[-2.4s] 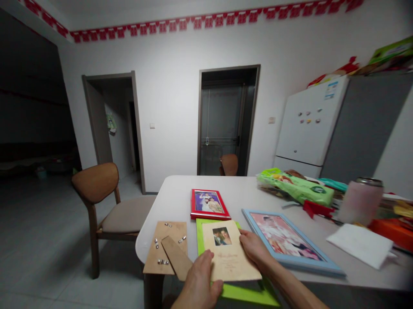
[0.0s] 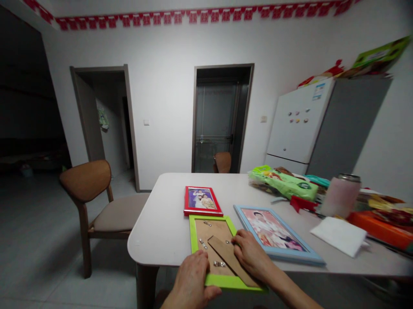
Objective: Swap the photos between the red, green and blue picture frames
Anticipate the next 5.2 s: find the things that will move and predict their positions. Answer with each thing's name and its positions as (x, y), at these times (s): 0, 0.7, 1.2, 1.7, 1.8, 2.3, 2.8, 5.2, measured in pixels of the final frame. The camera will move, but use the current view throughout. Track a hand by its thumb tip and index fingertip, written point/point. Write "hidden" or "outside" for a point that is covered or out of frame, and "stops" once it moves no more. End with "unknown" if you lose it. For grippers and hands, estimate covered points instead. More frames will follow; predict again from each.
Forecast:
green picture frame: (221, 250) (218, 248) (217, 250) (217, 251) (218, 251) (217, 253) (216, 252) (272, 227)
left hand: (218, 296)/(210, 258) (216, 294)/(210, 255) (216, 297)/(209, 257) (217, 298)/(209, 257) (217, 299)/(210, 260) (216, 303)/(208, 259) (222, 278)/(224, 269) (255, 241)/(248, 229)
right hand: (237, 244)/(232, 246) (227, 283)/(215, 275) (210, 249)/(203, 247) (207, 234)/(204, 234) (207, 226)/(206, 226) (206, 221)/(209, 223) (214, 215)/(214, 219) (276, 216)/(276, 212)

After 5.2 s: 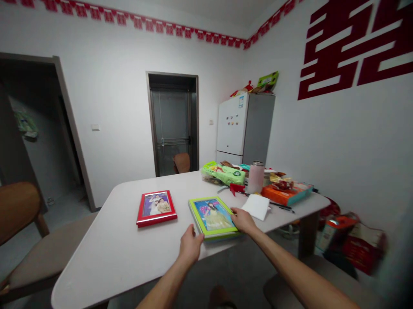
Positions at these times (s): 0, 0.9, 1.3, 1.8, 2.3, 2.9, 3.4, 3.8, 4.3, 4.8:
larger red picture frame: (156, 206) (153, 221) (161, 221) (167, 258) (167, 258) (165, 256) (163, 258) (161, 258) (162, 260) (167, 270)
brown backing board of larger red frame: hidden hidden (168, 223) (166, 257) (164, 259) (162, 256) (159, 258) (159, 257) (160, 258) (156, 252)
purple wedding photo: (156, 204) (155, 219) hidden hidden hidden hidden hidden hidden hidden hidden
left hand: (199, 234)/(195, 225) (146, 230)/(148, 229) (161, 256)/(156, 238) (174, 292)/(183, 270) outside/(167, 271) outside/(156, 269) outside/(155, 271) outside/(156, 270) outside/(157, 269) (142, 270)/(138, 248)
right hand: (213, 206)/(214, 203) (152, 242)/(153, 234) (170, 224)/(169, 211) (184, 250)/(177, 247) (182, 244)/(178, 242) (161, 233)/(161, 237) (149, 254)/(148, 248) (152, 252)/(149, 252) (164, 273)/(159, 262) (160, 253)/(157, 244)

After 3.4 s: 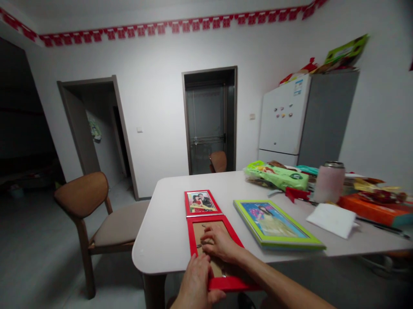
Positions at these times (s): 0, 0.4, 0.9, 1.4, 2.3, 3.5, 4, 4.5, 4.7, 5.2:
larger red picture frame: (218, 250) (217, 249) (220, 251) (227, 262) (222, 251) (222, 243) (221, 249) (224, 252) stops
brown backing board of larger red frame: (216, 249) (216, 248) (218, 249) (215, 242) (169, 251) (162, 251) stops
purple wedding photo: hidden hidden hidden hidden (220, 250) (200, 228) (194, 249) (195, 247) (190, 232) (217, 236)
left hand: (221, 300)/(212, 260) (221, 299)/(213, 259) (221, 299)/(214, 259) (203, 255)/(196, 235) (168, 255)/(168, 239) (204, 244)/(202, 222) (175, 267)/(171, 251) (193, 281)/(194, 250) (190, 263)/(193, 236) (203, 247)/(193, 232)
right hand: (204, 243)/(201, 238) (207, 242)/(203, 242) (223, 264)/(216, 253) (218, 244)/(213, 236) (242, 248)/(237, 235) (234, 235)/(232, 220) (242, 246)/(239, 242) (207, 246)/(201, 240) (196, 226)/(191, 224) (226, 229)/(220, 218)

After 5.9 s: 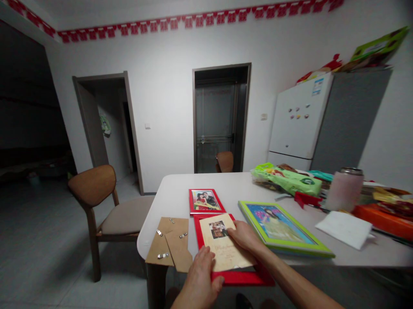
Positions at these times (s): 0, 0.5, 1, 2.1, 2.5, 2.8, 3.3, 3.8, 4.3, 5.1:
larger red picture frame: (228, 248) (228, 248) (228, 248) (227, 247) (224, 248) (224, 246) (224, 247) (222, 250) (222, 253) (236, 213)
brown backing board of larger red frame: (169, 242) (171, 243) (182, 235) (226, 246) (223, 246) (224, 245) (222, 246) (219, 248) (220, 251) hidden
purple wedding photo: (225, 242) (221, 245) (225, 244) hidden hidden hidden hidden hidden hidden (238, 212)
left hand: (219, 281)/(215, 255) (171, 275)/(171, 244) (177, 261)/(177, 240) (229, 290)/(222, 257) (226, 290)/(218, 259) (225, 288)/(217, 257) (222, 290)/(214, 252) (222, 296)/(213, 256) (219, 304)/(211, 260) (239, 226)/(232, 218)
right hand: (230, 229)/(228, 229) (207, 234)/(207, 227) (195, 254)/(189, 231) (236, 239)/(236, 242) (234, 252)/(230, 252) (228, 273)/(222, 275) (214, 242)/(206, 240) (211, 235)/(207, 234) (213, 222)/(213, 223) (240, 239)/(230, 234)

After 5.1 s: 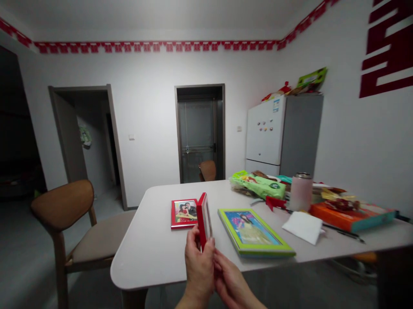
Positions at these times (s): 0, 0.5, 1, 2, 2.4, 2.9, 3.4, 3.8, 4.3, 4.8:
larger red picture frame: (205, 223) (254, 225) (250, 226) stops
purple wedding photo: (208, 222) (253, 223) (250, 225) stops
smaller red picture frame: (185, 213) (185, 213) (185, 213) (198, 245) (190, 215) (186, 244) (188, 249) (190, 251) (192, 253) (193, 256)
brown backing board of smaller red frame: hidden hidden hidden hidden hidden (184, 242) (185, 247) (186, 248) (189, 251) (189, 254)
taped photo of couple in red dress and dark suit: (186, 211) (186, 211) (186, 211) (199, 241) (188, 213) hidden hidden hidden hidden hidden
left hand: (209, 236)/(203, 228) (246, 241)/(240, 230) (200, 238)/(195, 227) (212, 273)/(209, 267) (191, 235)/(189, 225) (172, 271)/(167, 252) (182, 287)/(181, 269) (183, 289)/(179, 260) (184, 293)/(179, 261) (186, 298)/(180, 262)

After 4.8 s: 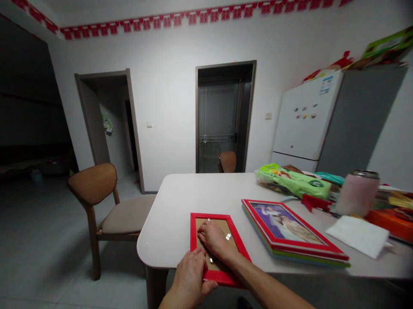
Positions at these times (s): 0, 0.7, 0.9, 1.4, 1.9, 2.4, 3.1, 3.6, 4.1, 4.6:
smaller red picture frame: (219, 247) (220, 248) (219, 247) (224, 253) (221, 246) (222, 241) (221, 243) (225, 250) (229, 253) (229, 253)
brown backing board of smaller red frame: (217, 245) (216, 247) (217, 244) (204, 235) (172, 242) (164, 242) stops
taped photo of couple in red dress and dark suit: hidden hidden hidden hidden (218, 243) (218, 239) (194, 223) (195, 245) (195, 243) (206, 233)
left hand: (213, 288)/(206, 252) (214, 289)/(205, 252) (215, 287)/(206, 252) (190, 238)/(188, 225) (159, 240)/(159, 231) (193, 249)/(189, 229) (196, 231)/(192, 214) (174, 253)/(173, 240) (200, 269)/(198, 243) (194, 228)/(191, 218)
right hand: (199, 233)/(199, 237) (210, 228)/(207, 223) (220, 248)/(217, 236) (210, 237)/(206, 229) (238, 241)/(235, 234) (238, 231)/(236, 215) (236, 233)/(233, 215) (243, 244)/(237, 232) (206, 238)/(201, 232) (216, 231)/(212, 224)

